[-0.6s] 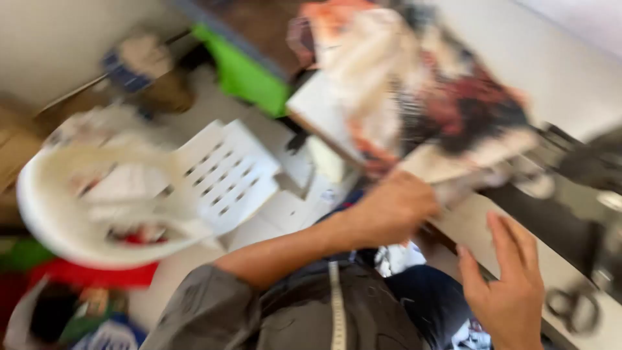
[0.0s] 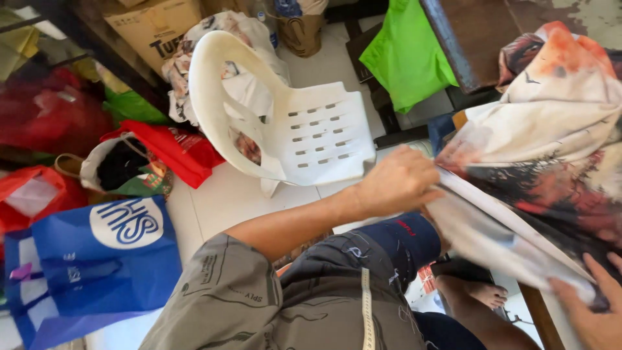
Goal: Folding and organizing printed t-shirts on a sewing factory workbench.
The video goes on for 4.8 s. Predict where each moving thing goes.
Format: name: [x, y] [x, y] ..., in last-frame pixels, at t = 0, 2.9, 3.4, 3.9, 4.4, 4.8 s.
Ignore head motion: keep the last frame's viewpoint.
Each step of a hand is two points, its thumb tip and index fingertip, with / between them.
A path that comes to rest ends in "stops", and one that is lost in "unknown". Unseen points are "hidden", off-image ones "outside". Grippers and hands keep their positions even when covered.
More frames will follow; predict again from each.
fox and forest printed shirt: [539, 165] outside outside outside outside [606, 175]
left hand: [445, 194]/[433, 184] outside [567, 120]/[537, 123] [542, 67]/[520, 53] [536, 51]/[524, 60] [486, 76]/[484, 82]

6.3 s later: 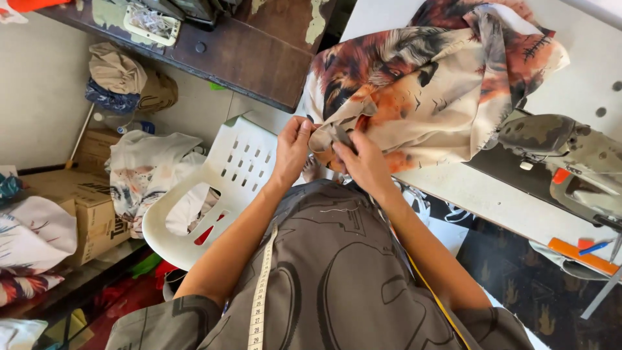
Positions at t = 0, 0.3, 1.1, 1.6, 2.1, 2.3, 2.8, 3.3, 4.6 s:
fox and forest printed shirt: [428, 87] [427, 91] [415, 98] [402, 83] [370, 96] [358, 104] [366, 114] [294, 165] [107, 288]
metal tailor scissors: [342, 138] [339, 145] [431, 179] [545, 225] [546, 215] stops
left hand: [304, 121]/[312, 129] [310, 125]/[317, 134] [313, 130]/[310, 121] [329, 106]/[336, 91] [307, 137]/[314, 130] [392, 113]/[375, 108] [375, 137]/[372, 133] [178, 238]/[174, 246] outside
right hand: [329, 145]/[336, 159] [334, 147]/[340, 163] [437, 183]/[436, 175] [518, 192]/[526, 176] [459, 92]/[483, 69] [438, 101]/[439, 96] [451, 98]/[442, 64] [415, 70]/[416, 75] [280, 173]/[268, 175]

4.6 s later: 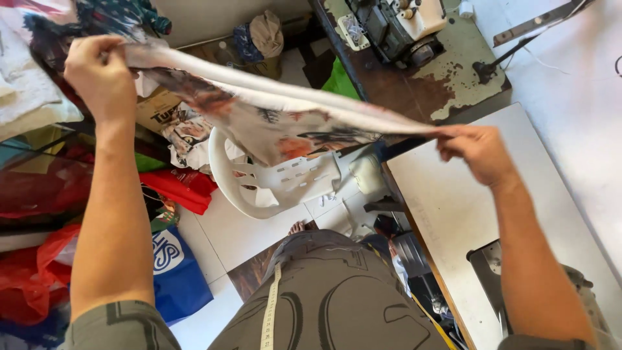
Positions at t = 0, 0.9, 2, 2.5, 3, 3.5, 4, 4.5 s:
fox and forest printed shirt: [277, 112] [292, 105] [378, 63] [450, 184] [441, 193] [463, 198] [438, 191] [416, 170]
right hand: [445, 139]/[432, 136] [474, 70]/[470, 80] outside/[613, 156] [467, 330]/[478, 318] [446, 230]/[459, 214] [481, 239]/[500, 235] [465, 230]/[470, 230] [393, 222]/[388, 219]

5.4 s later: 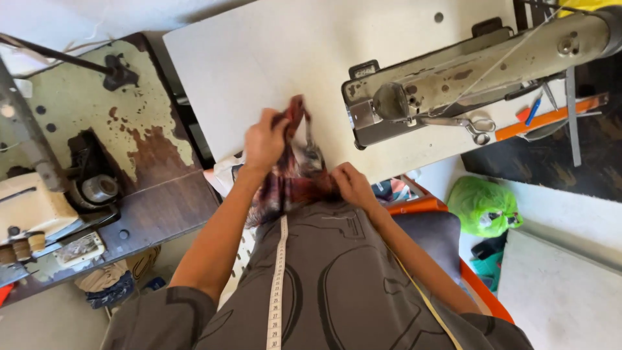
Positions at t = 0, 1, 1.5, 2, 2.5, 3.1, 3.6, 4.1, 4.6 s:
fox and forest printed shirt: [287, 175] [216, 167] [282, 119] [268, 98] [276, 94] [275, 101] [269, 101] [258, 105] [258, 108]
left hand: [286, 125]/[279, 122] [119, 340]/[108, 321] [275, 231]/[284, 251] [255, 192]/[251, 204] [243, 218]/[252, 227] [248, 227]/[244, 228] [228, 155]/[225, 158] [217, 159]/[211, 158] [217, 145]/[195, 147]
right hand: [326, 182]/[331, 178] outside [423, 41]/[414, 32] [387, 14]/[392, 9] outside/[399, 4] [379, 29]/[382, 23] [378, 4]/outside [259, 152]/[242, 147] [294, 75]/[278, 68]

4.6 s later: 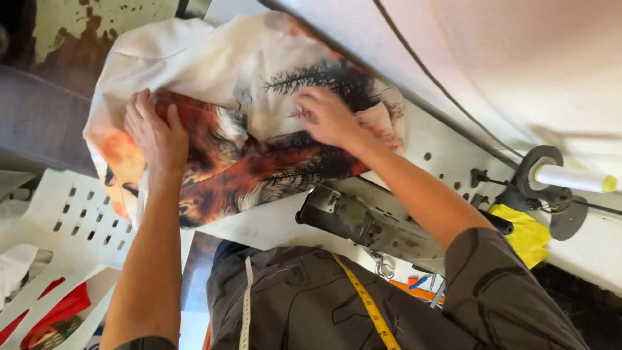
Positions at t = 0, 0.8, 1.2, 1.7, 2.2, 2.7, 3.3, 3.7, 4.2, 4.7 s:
fox and forest printed shirt: [248, 117] [268, 130] [272, 135] [268, 162] [272, 176] [264, 173] [263, 171] [265, 173] [265, 163] [272, 164]
left hand: [175, 108]/[151, 92] [146, 56]/[127, 35] [145, 57]/[136, 60] [109, 124]/[121, 134] [182, 218]/[189, 185] [202, 225]/[207, 218] [174, 184]/[154, 175] [250, 180]/[232, 154] [253, 166]/[234, 137] [251, 163]/[232, 134]
right hand: [302, 121]/[295, 104] [334, 78]/[328, 66] [331, 80]/[333, 74] [376, 131]/[379, 131] [345, 166]/[338, 155] [242, 217]/[223, 224] [255, 191]/[255, 171] [381, 143]/[414, 128] [398, 137]/[405, 126] [398, 115]/[407, 121]

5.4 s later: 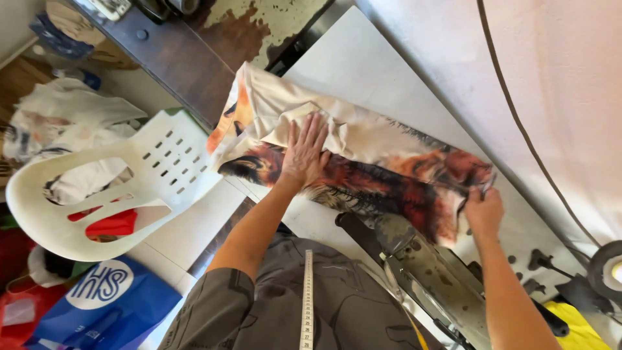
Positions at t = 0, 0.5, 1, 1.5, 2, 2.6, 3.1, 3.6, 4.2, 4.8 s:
fox and forest printed shirt: [355, 156] [321, 141] [319, 145] [312, 140] [306, 144] [303, 141] [308, 140] [286, 135] [285, 126] [359, 131]
left hand: [331, 154]/[328, 124] [314, 155]/[315, 140] [338, 167]/[329, 168] [310, 170]/[297, 166] [309, 189]/[308, 194] [291, 192]/[289, 177] [308, 174]/[305, 159] [236, 129]/[266, 131] [256, 112]/[253, 117] [334, 141]/[331, 148]
right hand: [474, 187]/[482, 194] [356, 164]/[373, 136] [403, 164]/[419, 165] [392, 153]/[406, 140] [328, 105]/[328, 105] [331, 98]/[329, 88] [379, 151]/[390, 146] [239, 166]/[258, 128] [302, 143]/[316, 149] [399, 133]/[401, 127]

